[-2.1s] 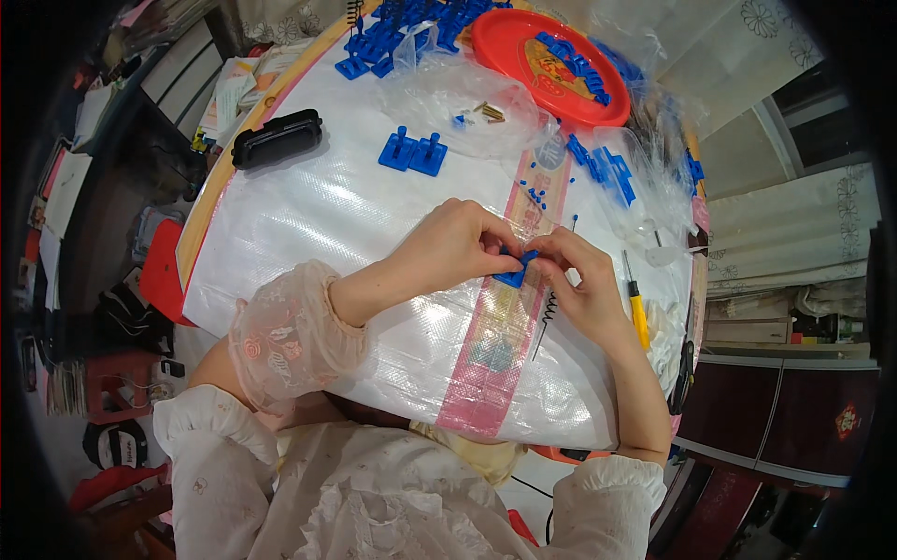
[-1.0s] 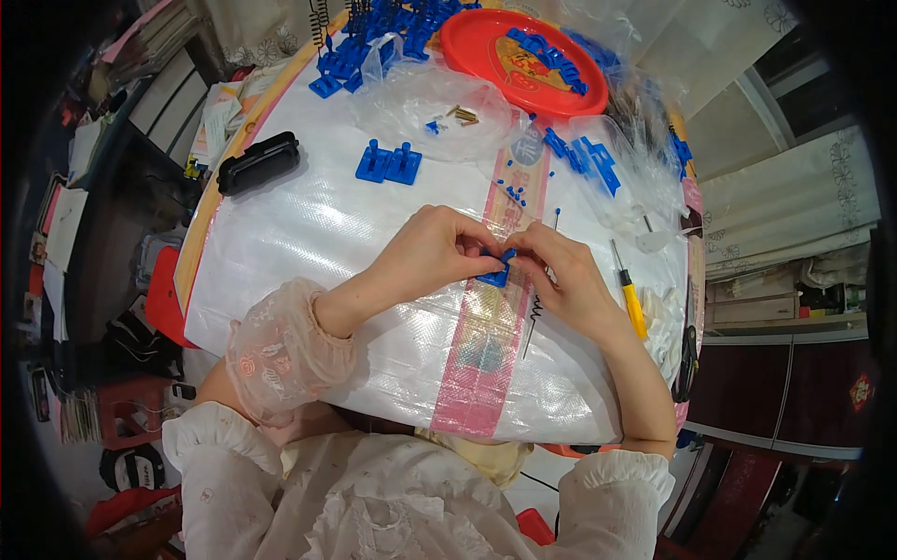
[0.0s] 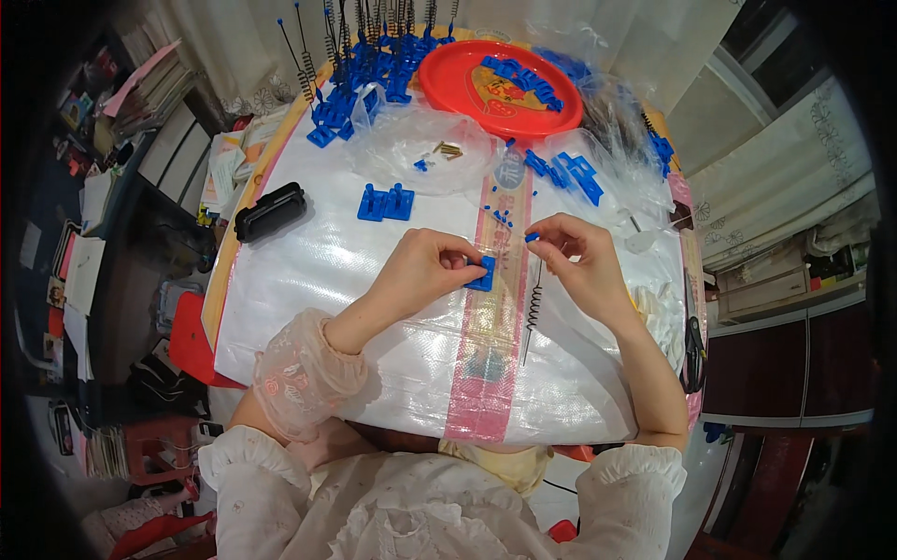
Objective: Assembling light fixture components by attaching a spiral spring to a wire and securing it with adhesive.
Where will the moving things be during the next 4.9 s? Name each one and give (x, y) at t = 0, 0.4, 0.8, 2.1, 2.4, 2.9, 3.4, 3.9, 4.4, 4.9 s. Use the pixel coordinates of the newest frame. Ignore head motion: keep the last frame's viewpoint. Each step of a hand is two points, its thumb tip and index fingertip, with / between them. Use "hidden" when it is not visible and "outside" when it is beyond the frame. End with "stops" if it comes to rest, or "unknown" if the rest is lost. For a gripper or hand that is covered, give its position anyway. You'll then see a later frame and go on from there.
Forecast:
small blue cone connector: (531, 238) (542, 251) (553, 280) (518, 308) (520, 309) (518, 301) (517, 302) (515, 306) (523, 298) (506, 305)
black spiral wire with blue tip: (534, 307) (534, 307) (534, 307) (531, 312) (548, 319) (586, 272) (584, 276) (549, 291) (552, 280) (533, 288)
left hand: (478, 274)/(479, 264) (476, 274)/(474, 265) (475, 273)/(474, 262) (513, 312)/(515, 302) (511, 314)/(517, 304) (511, 304)/(520, 297) (509, 306)/(517, 297) (511, 313)/(512, 298) (510, 315)/(505, 292) (497, 317)/(494, 304)
right hand: (534, 247)/(531, 235) (546, 258)/(546, 248) (563, 286)/(562, 279) (537, 279)/(553, 283) (548, 286)/(553, 296) (620, 251)/(613, 262) (617, 258)/(613, 265) (580, 272)/(577, 279) (580, 260)/(573, 274) (565, 268)/(556, 288)

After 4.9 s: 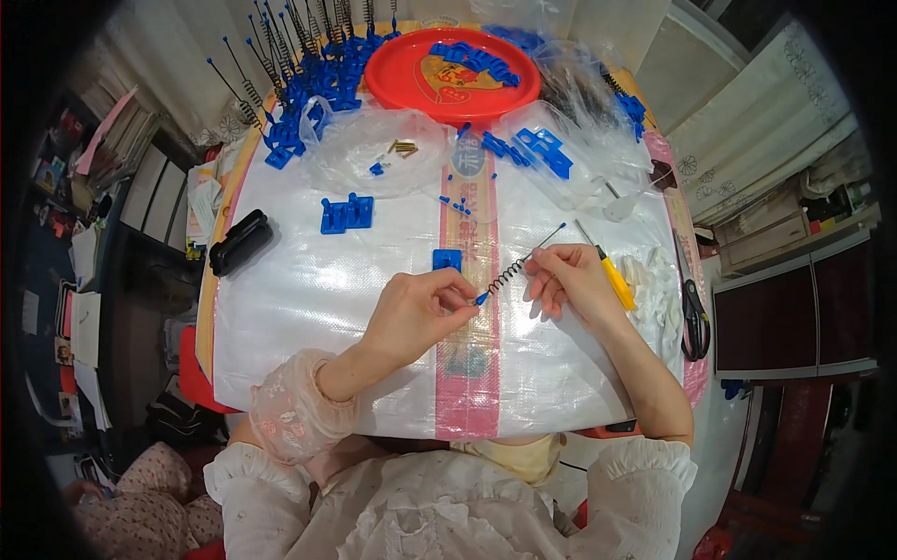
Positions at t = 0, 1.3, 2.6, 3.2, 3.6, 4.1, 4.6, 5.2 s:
black spiral wire with blue tip: (506, 276) (518, 292) stops
white glue bottle with thin nozzle: (619, 209) (636, 202) (593, 225) (598, 221) (597, 222) (591, 232) stops
left hand: (473, 312)/(468, 298) (446, 292)/(444, 247) (444, 268)/(450, 252) (442, 262)/(442, 253) (444, 265)/(444, 249) stops
right hand: (538, 250)/(533, 271) (627, 201)/(642, 201) (594, 212)/(587, 211) (595, 212)/(588, 211) (602, 213)/(589, 219) (598, 226)/(583, 222) (605, 231)/(587, 225) (601, 233)/(585, 226)

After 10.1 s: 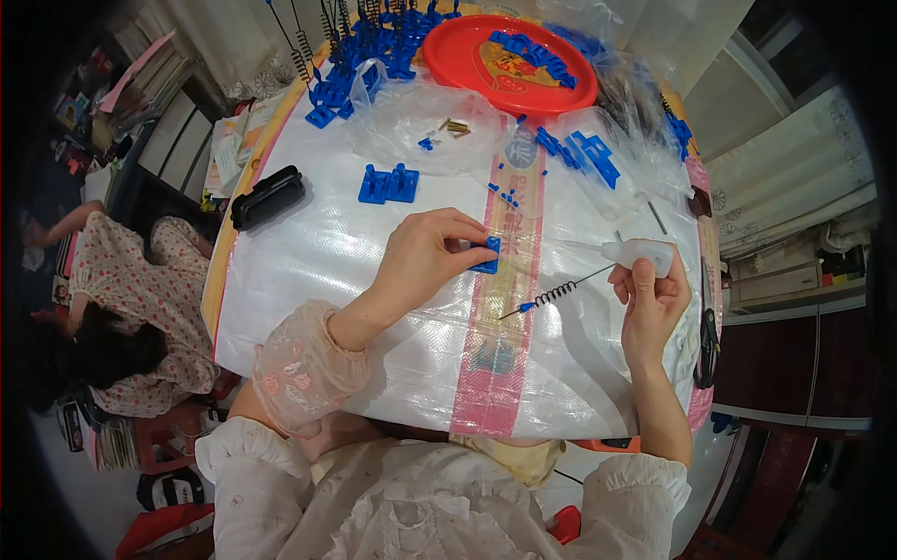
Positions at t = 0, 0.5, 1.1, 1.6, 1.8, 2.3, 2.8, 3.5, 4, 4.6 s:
white glue bottle with thin nozzle: (639, 256) (639, 257) (641, 256) (642, 255) (642, 254) (642, 254) (641, 253) (640, 253) (640, 252) (640, 235)
right hand: (638, 255)/(632, 250) (640, 253)/(633, 250) (640, 254)/(634, 251) (644, 252)/(634, 251) (645, 253)/(635, 252) (645, 250)/(636, 251) (640, 249)/(635, 251) (640, 249)/(635, 251) (640, 249)/(637, 252) (662, 229)/(649, 237)

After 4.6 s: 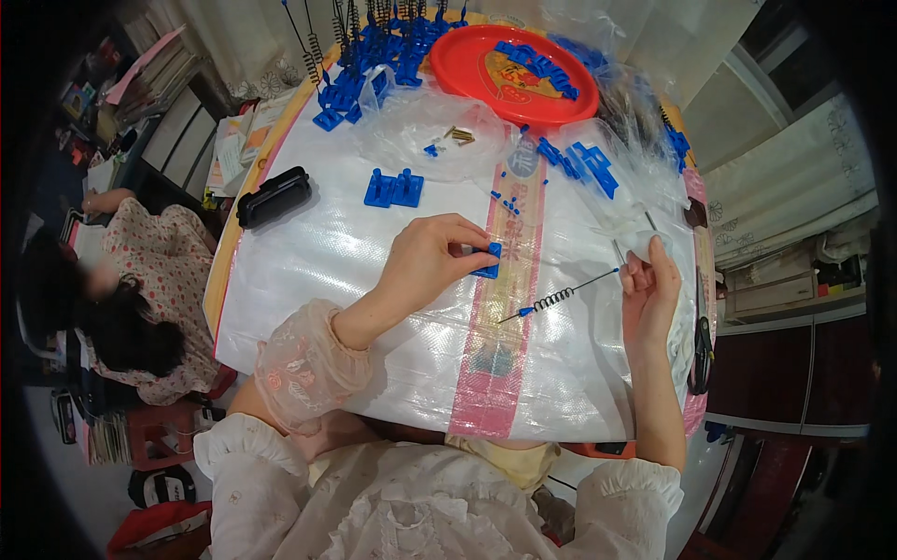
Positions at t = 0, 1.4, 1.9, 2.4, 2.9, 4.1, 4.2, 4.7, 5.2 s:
white glue bottle with thin nozzle: (638, 244) (640, 241) (661, 217) (645, 213) (639, 220) (633, 215) stops
right hand: (659, 238)/(646, 246) (660, 231)/(638, 223) (677, 204)/(654, 205) (650, 198)/(634, 195) (637, 210)/(629, 203) (633, 205)/(624, 199) stops

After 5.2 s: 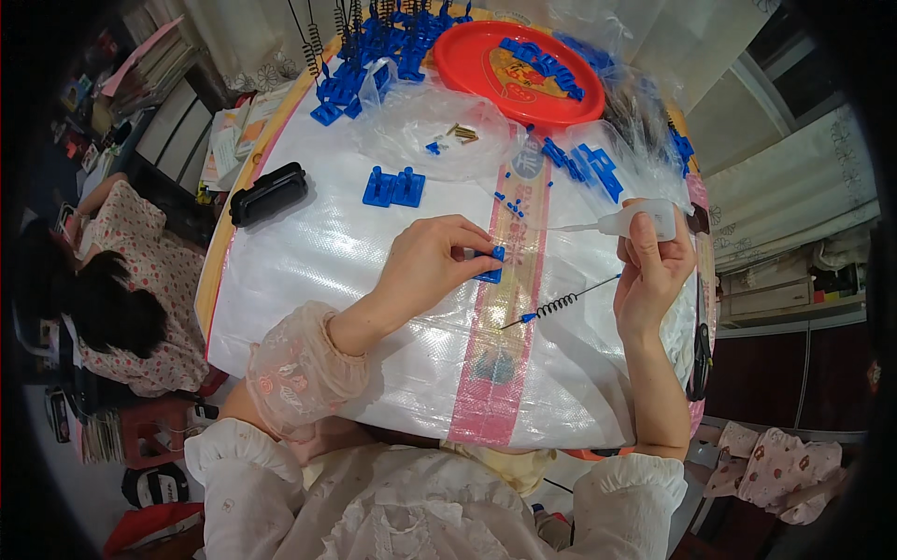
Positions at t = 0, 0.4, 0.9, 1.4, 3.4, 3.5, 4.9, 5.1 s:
white glue bottle with thin nozzle: (639, 221) (639, 222) (639, 222) (638, 223) (642, 223) (641, 224) (680, 206) (685, 200)
right hand: (639, 212)/(631, 208) (639, 211)/(634, 207) (640, 212)/(634, 209) (640, 212)/(632, 210) (643, 213)/(634, 212) (642, 213)/(634, 212) (700, 195)/(685, 203) (698, 192)/(679, 193)

